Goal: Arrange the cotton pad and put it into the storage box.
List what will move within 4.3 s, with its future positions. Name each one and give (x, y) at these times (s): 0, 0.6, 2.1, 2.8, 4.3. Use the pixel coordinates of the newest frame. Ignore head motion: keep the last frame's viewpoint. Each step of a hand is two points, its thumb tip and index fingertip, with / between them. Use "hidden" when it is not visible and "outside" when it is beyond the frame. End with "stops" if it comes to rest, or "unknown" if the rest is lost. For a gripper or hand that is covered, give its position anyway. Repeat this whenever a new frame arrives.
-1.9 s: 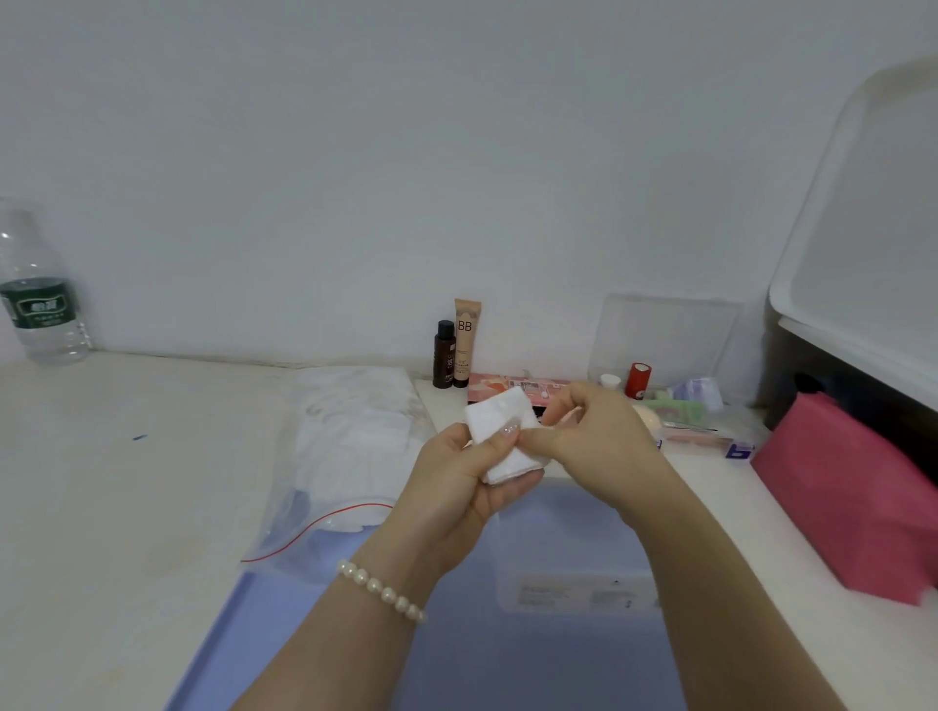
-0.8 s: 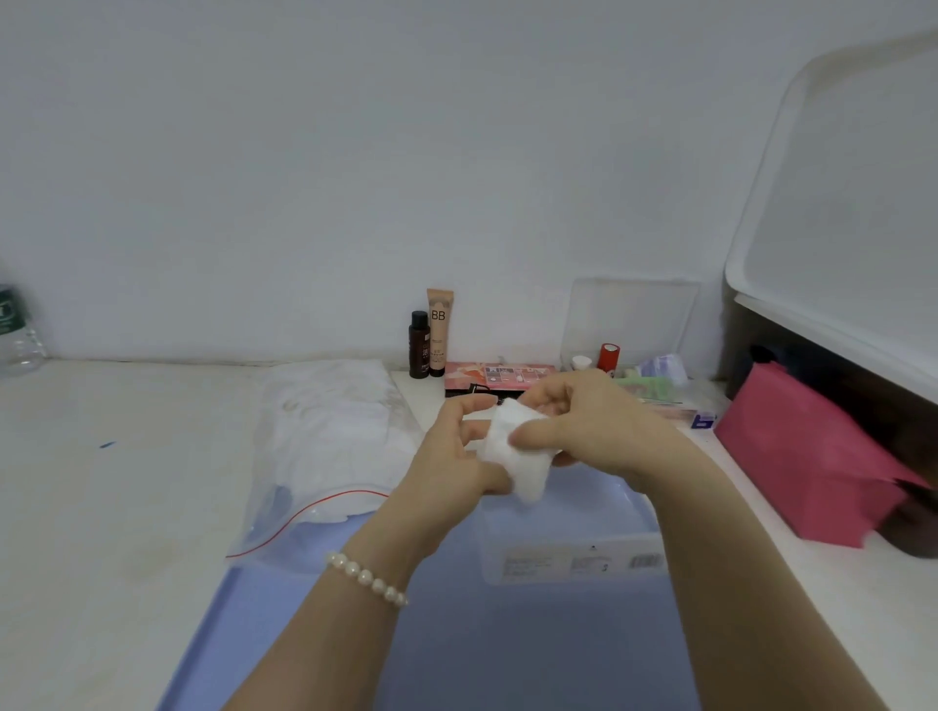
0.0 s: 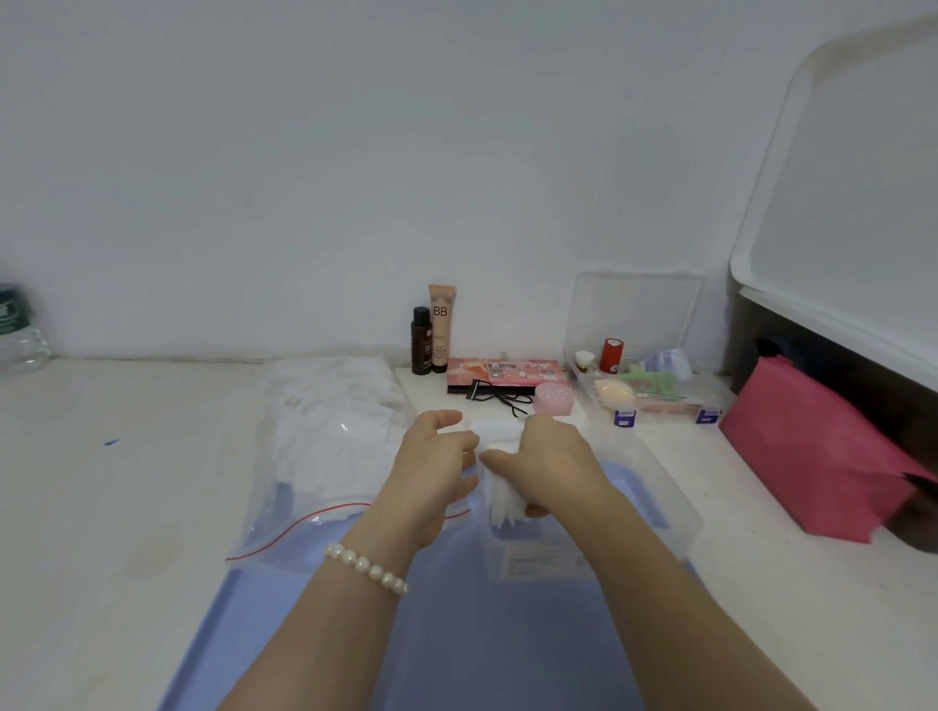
neat stack of white cotton pads: (506, 491) (501, 488) hidden hidden (495, 520)
clear zip bag of cotton pads: (328, 452) (328, 452) (327, 441) (324, 424) (266, 465)
loose bunch of white cotton pads: hidden hidden hidden (333, 492) (416, 384)
left hand: (473, 439)/(466, 415) (460, 427)/(468, 396) (363, 483)/(378, 443) (339, 501)/(324, 459) (424, 390)/(410, 343)
right hand: (488, 449)/(517, 457) (484, 477)/(519, 442) (405, 436)/(421, 463) (406, 475)/(409, 495) (521, 454)/(539, 437)

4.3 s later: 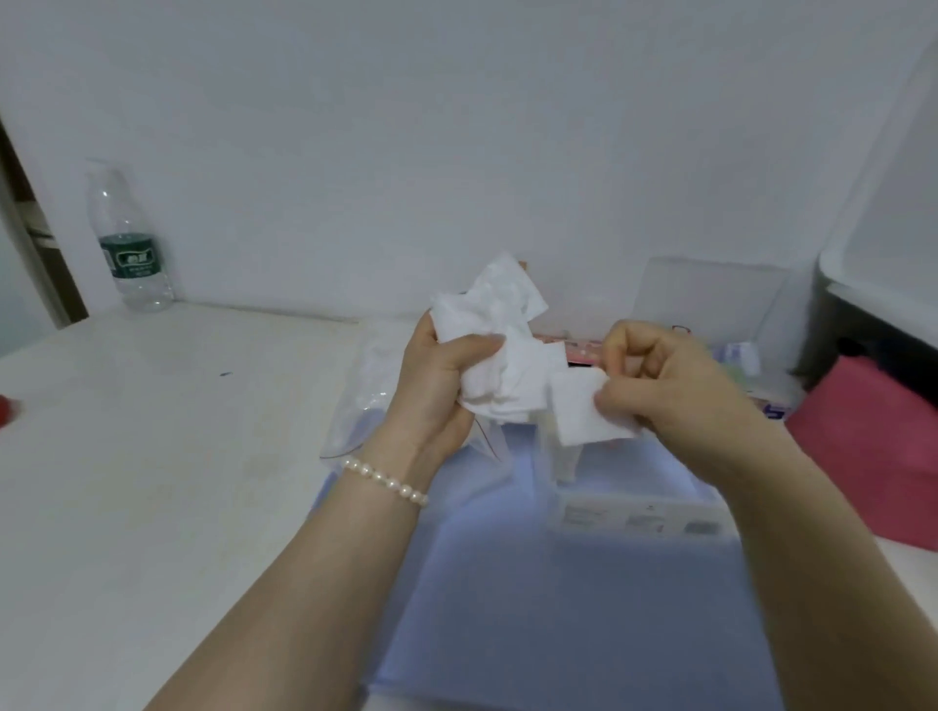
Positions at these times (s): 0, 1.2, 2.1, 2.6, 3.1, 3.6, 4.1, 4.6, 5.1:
loose bunch of white cotton pads: (498, 340) (495, 399) (470, 449) (446, 475) (440, 477) (471, 431) (475, 453) (472, 457) (462, 410)
left hand: (507, 345)/(494, 304) (485, 432)/(504, 372) (475, 437)/(493, 403) (466, 450)/(467, 437) (474, 433)/(481, 410) (474, 414)/(461, 372) (475, 466)/(475, 398) (479, 451)/(488, 432) (455, 397)/(454, 353)
right hand: (592, 407)/(614, 390) (530, 436)/(533, 432) (517, 468)/(520, 462) (535, 465)/(541, 460) (545, 451)/(550, 447) (545, 439)/(553, 435) (554, 428)/(562, 426) (493, 460)/(491, 459) (496, 452)/(497, 457)

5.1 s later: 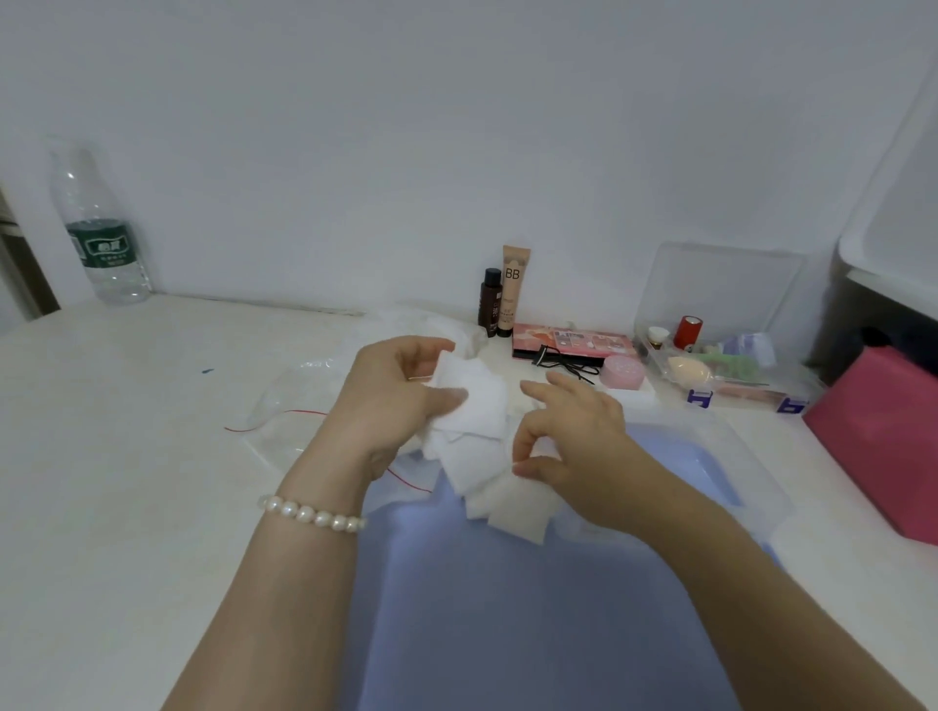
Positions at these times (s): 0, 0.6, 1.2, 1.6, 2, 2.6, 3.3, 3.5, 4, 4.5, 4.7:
loose bunch of white cotton pads: (469, 410) (530, 388) (562, 402) (564, 403) (566, 426) (572, 411) (566, 419) (560, 415) (534, 375) (540, 375) (542, 375)
left hand: (461, 396)/(459, 347) (510, 379)/(517, 357) (550, 395)/(565, 363) (528, 347)/(574, 359) (573, 451)/(579, 384) (587, 438)/(595, 388) (563, 403)/(579, 378) (551, 398)/(568, 371) (526, 382)/(547, 349) (537, 359)/(570, 360) (544, 380)/(567, 356)
right hand: (507, 456)/(509, 462) (560, 374)/(568, 357) (575, 375)/(596, 347) (571, 372)/(593, 347) (564, 400)/(566, 381) (574, 390)/(593, 381) (632, 360)/(634, 352) (637, 358)/(615, 343) (541, 386)/(545, 391) (541, 388)/(565, 384) (547, 387)/(561, 378)

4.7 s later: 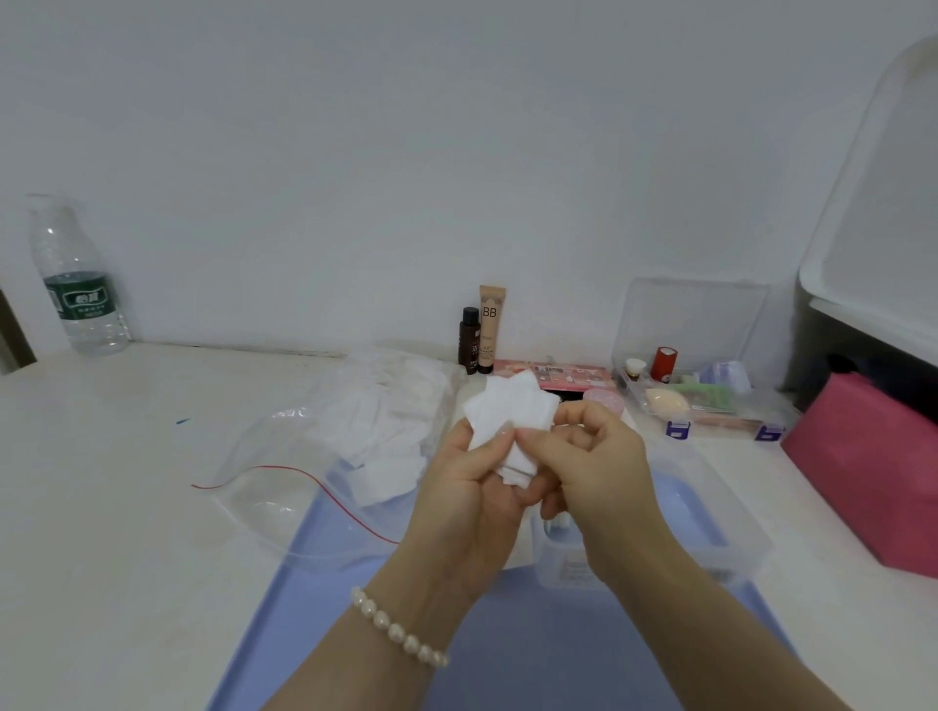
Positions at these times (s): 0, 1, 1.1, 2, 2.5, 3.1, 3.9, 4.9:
loose bunch of white cotton pads: (511, 419) (512, 439) (515, 434) (535, 463) (529, 460) (509, 421) (530, 419) (542, 415)
left hand: (513, 425)/(535, 400) (505, 427)/(530, 409) (499, 423)/(524, 405) (514, 439)/(546, 434) (508, 433)/(551, 439) (488, 416)/(521, 396) (492, 415)/(565, 401) (510, 430)/(535, 408)
right hand: (516, 431)/(529, 422) (573, 402)/(549, 392) (613, 377)/(584, 361) (553, 470)/(556, 470) (551, 469)/(538, 443) (557, 392)/(535, 385) (533, 420)/(526, 424) (580, 399)/(541, 394)

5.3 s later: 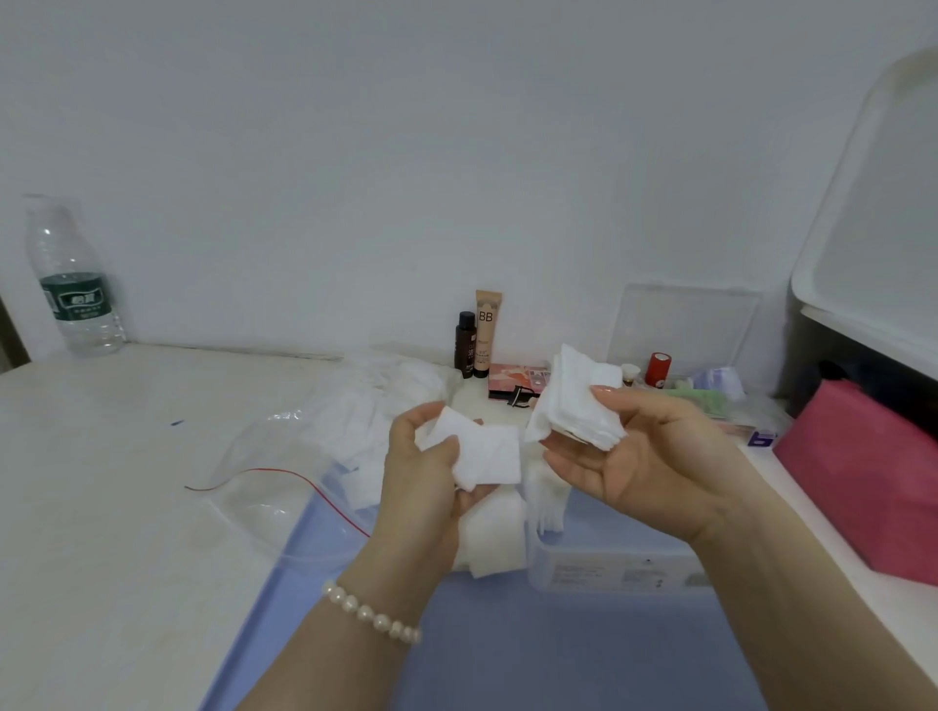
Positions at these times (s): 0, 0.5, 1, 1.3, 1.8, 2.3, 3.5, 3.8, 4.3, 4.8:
loose bunch of white cotton pads: (525, 425) (539, 455) (548, 452) (532, 459) (527, 467) (500, 452) (487, 449) (459, 429) (427, 428) (422, 418)
left hand: (453, 445)/(450, 402) (508, 426)/(548, 436) (505, 485)/(535, 444) (528, 471)/(538, 420) (501, 424)/(534, 429) (493, 418)/(518, 399) (452, 396)/(507, 418) (463, 411)/(476, 397) (421, 392)/(440, 391) (420, 409)/(424, 378)
right hand: (584, 401)/(549, 386) (544, 437)/(551, 437) (588, 396)/(598, 369) (536, 445)/(539, 417) (522, 462)/(535, 433) (541, 456)/(530, 450) (492, 462)/(503, 468) (497, 432)/(509, 438) (484, 528)/(467, 475) (526, 449)/(513, 442)

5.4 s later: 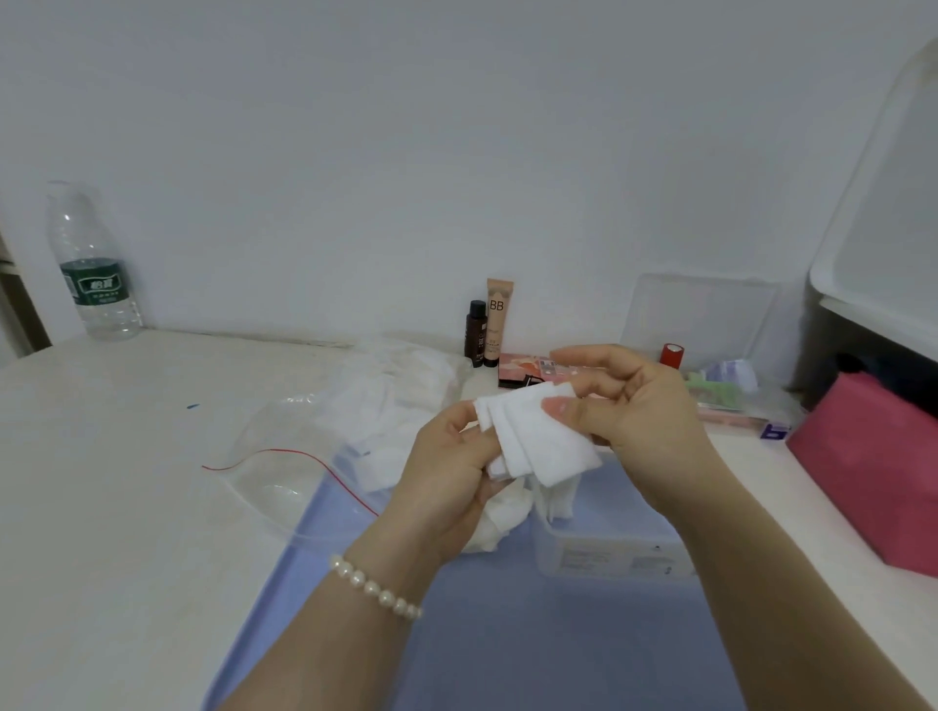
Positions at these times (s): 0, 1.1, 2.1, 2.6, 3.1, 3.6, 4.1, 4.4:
loose bunch of white cotton pads: (513, 437) (499, 425) (436, 390) (446, 401) (431, 392) (499, 423) stops
left hand: (522, 430)/(522, 405) (474, 390)/(504, 397) (438, 377)/(437, 372) (435, 373)/(435, 374) (418, 367)/(427, 364) (499, 408)/(495, 393) (490, 395)/(497, 374) (481, 382)/(499, 378)
right hand: (543, 406)/(547, 357) (559, 375)/(582, 386) (539, 396)/(540, 393) (484, 498)/(497, 491) (525, 431)/(502, 421) (571, 408)/(569, 418) (565, 420)/(555, 444) (566, 420)/(553, 446)

